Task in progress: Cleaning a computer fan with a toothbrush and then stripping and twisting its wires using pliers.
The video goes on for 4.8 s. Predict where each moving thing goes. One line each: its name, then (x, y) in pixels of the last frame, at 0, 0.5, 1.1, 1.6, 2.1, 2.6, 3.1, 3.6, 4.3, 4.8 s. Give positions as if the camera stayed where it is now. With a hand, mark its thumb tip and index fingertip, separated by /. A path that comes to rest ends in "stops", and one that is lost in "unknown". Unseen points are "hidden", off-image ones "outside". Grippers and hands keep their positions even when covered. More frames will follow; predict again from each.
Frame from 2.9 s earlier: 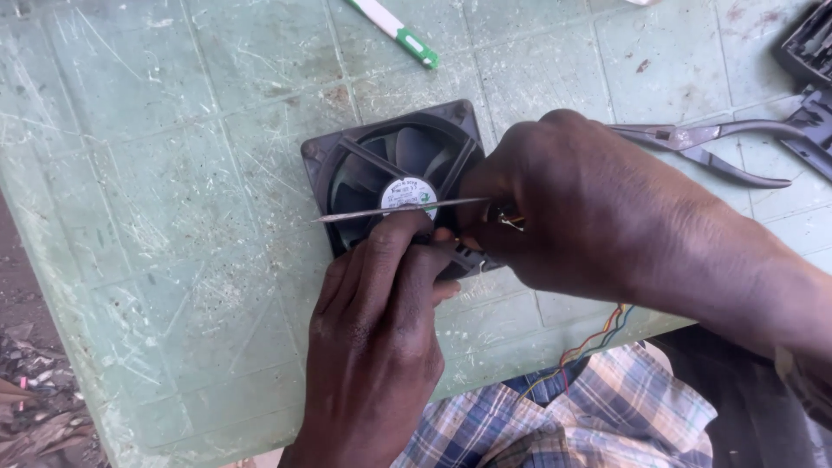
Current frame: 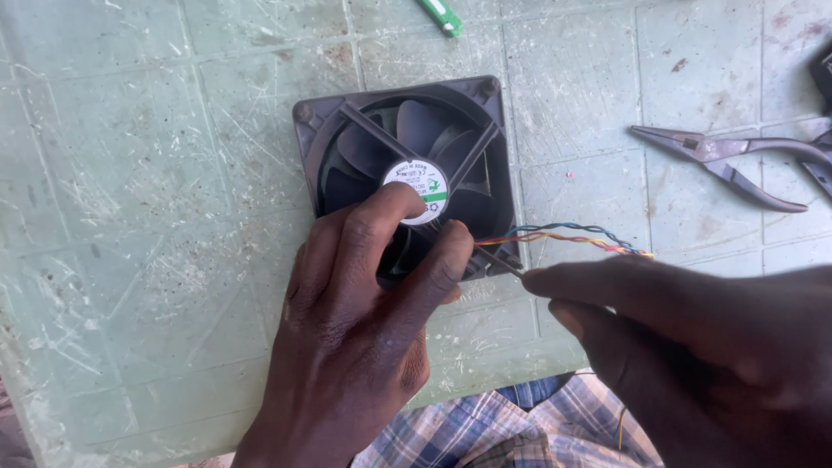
black computer fan with coloured wires: (413, 190) (404, 192) (395, 200) (394, 196) (410, 196) (416, 198) (417, 194) (421, 191) (422, 182) (415, 182)
thin metal screwdriver shaft: hidden hidden (496, 230) (468, 293) (535, 307) (523, 303) (499, 305) (510, 312) (528, 317) (548, 261)
left hand: (388, 291)/(457, 241) (432, 258)/(447, 239) (413, 277)/(442, 251) (407, 268)/(434, 248) (423, 269)/(472, 235) (418, 299)/(476, 243) (418, 281)/(497, 263) (496, 269)/(514, 235) (429, 241)/(493, 259) (436, 233)/(496, 244)

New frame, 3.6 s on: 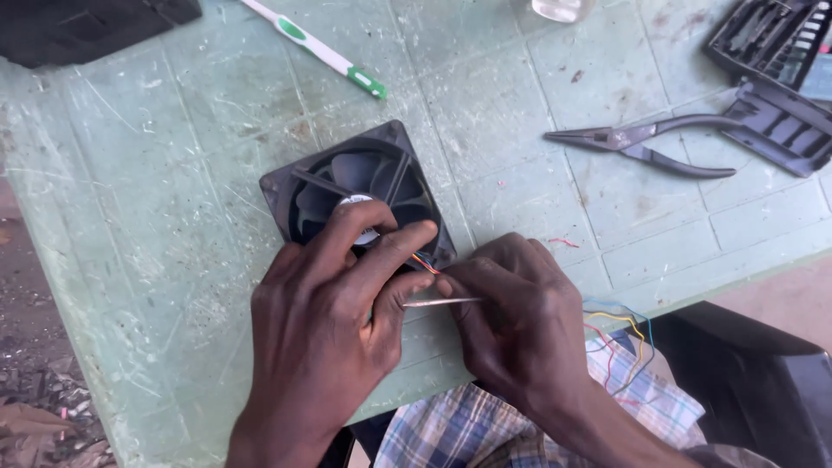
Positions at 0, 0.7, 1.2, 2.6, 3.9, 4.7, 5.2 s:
black computer fan with coloured wires: (359, 217) (365, 210) (362, 211) (357, 213) (367, 217) (375, 206) (409, 349)
thin metal screwdriver shaft: (452, 300) (479, 306) (486, 256) (487, 262) (541, 246) (560, 221) (592, 144)
left hand: (424, 265)/(428, 237) (376, 254)/(423, 259) (381, 247)/(426, 247) (420, 237)/(419, 250) (445, 278)/(431, 247) (424, 265)/(414, 227) (400, 331)/(426, 312)
right hand: (447, 282)/(442, 279) (447, 280)/(456, 257) (439, 272)/(467, 302) (445, 275)/(447, 306) (499, 269)/(519, 228) (491, 245)/(477, 241) (499, 233)/(476, 277)

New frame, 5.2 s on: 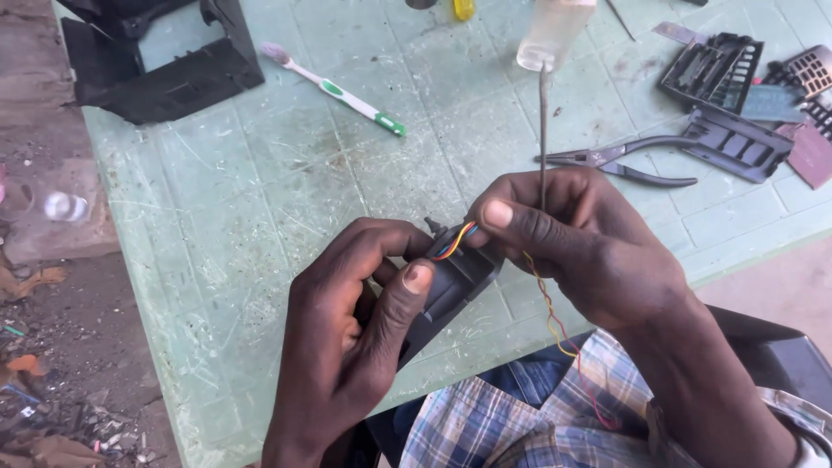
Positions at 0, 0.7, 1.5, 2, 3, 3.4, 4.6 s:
black computer fan with coloured wires: (429, 292) (425, 304) (448, 287) (464, 284) (467, 278) (461, 267) (457, 279)
thin metal screwdriver shaft: (542, 149) (583, 309) (547, 310) (561, 273) (558, 244) (537, 272) hidden
left hand: (423, 268)/(440, 267) (430, 273)/(430, 273) (470, 260)/(473, 218) (452, 228)/(473, 240) (500, 270)/(477, 250) (490, 269)/(477, 259) (458, 276)/(451, 252)
right hand: (486, 211)/(475, 249) (482, 319)/(491, 325) (486, 286)/(507, 296) (517, 323)/(500, 356) (503, 286)/(529, 312) (488, 278)/(534, 306) (509, 316)/(482, 335)

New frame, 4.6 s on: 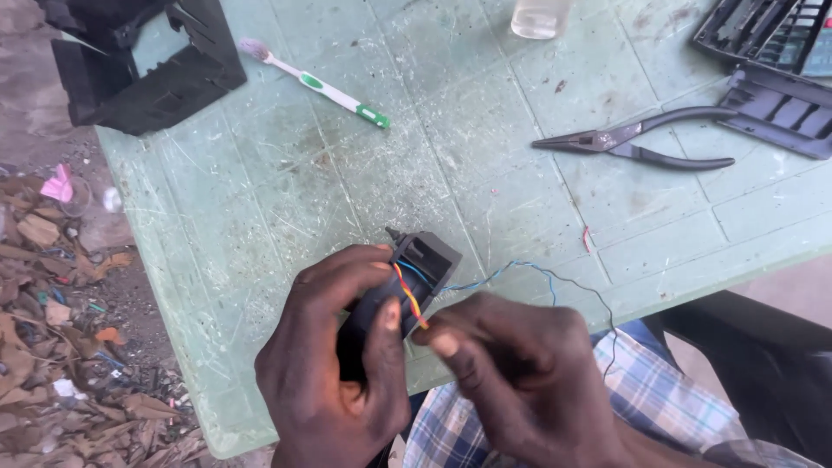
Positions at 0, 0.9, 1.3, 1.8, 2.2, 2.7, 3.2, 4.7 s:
black computer fan with coloured wires: (390, 302) (393, 288) (398, 298) (386, 296) (389, 285) (393, 292) (370, 317) (386, 283)
thin metal screwdriver shaft: hidden (510, 312) (527, 268) (485, 262) (489, 267) (528, 255) (521, 270) (505, 229)
left hand: (386, 300)/(383, 272) (434, 286)/(432, 270) (431, 296)/(429, 275) (422, 293)/(408, 240) (411, 270)/(419, 247) (429, 292)/(425, 252) (427, 345)/(343, 269) (412, 384)/(317, 287)
right hand: (441, 346)/(429, 356) (466, 299)/(466, 303) (486, 280)/(488, 292) (446, 301)/(445, 272) (460, 295)/(469, 307) (482, 311)/(482, 294) (482, 318)/(480, 315) (469, 272)/(468, 275)

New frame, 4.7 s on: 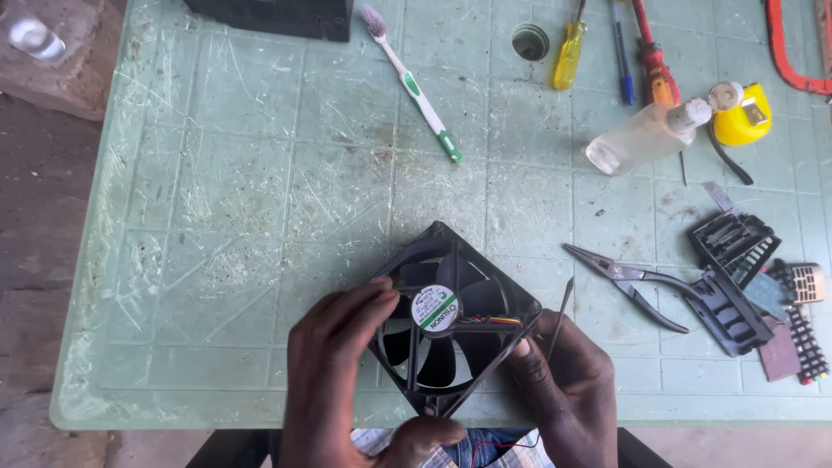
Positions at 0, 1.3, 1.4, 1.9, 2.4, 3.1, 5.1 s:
black computer fan with coloured wires: (442, 319) (453, 297) (448, 285) (437, 249) (432, 260) stops
thin metal screwdriver shaft: (560, 319) (583, 302) (593, 294) (648, 245) (591, 219) (621, 289) hidden
left hand: (468, 437)/(394, 295) (491, 317)/(502, 242) (484, 300)/(497, 231) (470, 295)/(494, 220) (510, 308)/(473, 238) (497, 309)/(466, 242) (418, 405)/(411, 402)
right hand: (513, 340)/(500, 341) (501, 308)/(520, 342) (505, 298)/(512, 327) (625, 267)/(608, 215) (615, 215)/(544, 232) (611, 240)/(574, 247) unknown

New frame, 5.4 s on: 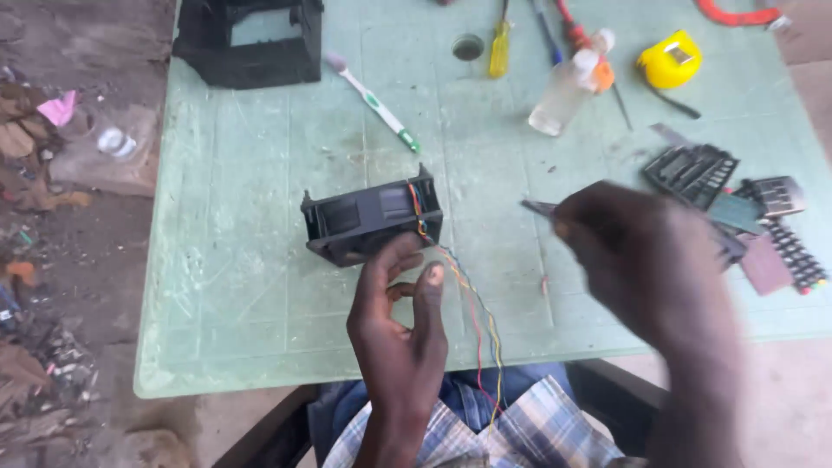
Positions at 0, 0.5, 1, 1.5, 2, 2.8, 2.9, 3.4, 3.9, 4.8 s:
black computer fan with coloured wires: (372, 218) (372, 224) (376, 221) (382, 226) (382, 221) (388, 206) (389, 207) (383, 202) stops
thin metal screwdriver shaft: hidden (528, 264) (537, 240) stops
left hand: (431, 269)/(419, 242) (433, 246)/(431, 245) (433, 250)/(440, 250) (444, 245)/(439, 246) (462, 256)/(454, 249) (441, 229)/(443, 229) (443, 231)/(443, 230) (440, 226)/(449, 218) (432, 224)/(438, 221) (442, 220)/(450, 228)
right hand: (564, 237)/(559, 232) (506, 251)/(505, 235) (436, 251)/(447, 248) (449, 258)/(452, 258) (428, 245)/(453, 263) (445, 248)/(443, 258) (443, 244)/(445, 258) (439, 241)/(444, 245) (466, 223)/(462, 232) (557, 360)/(552, 365)

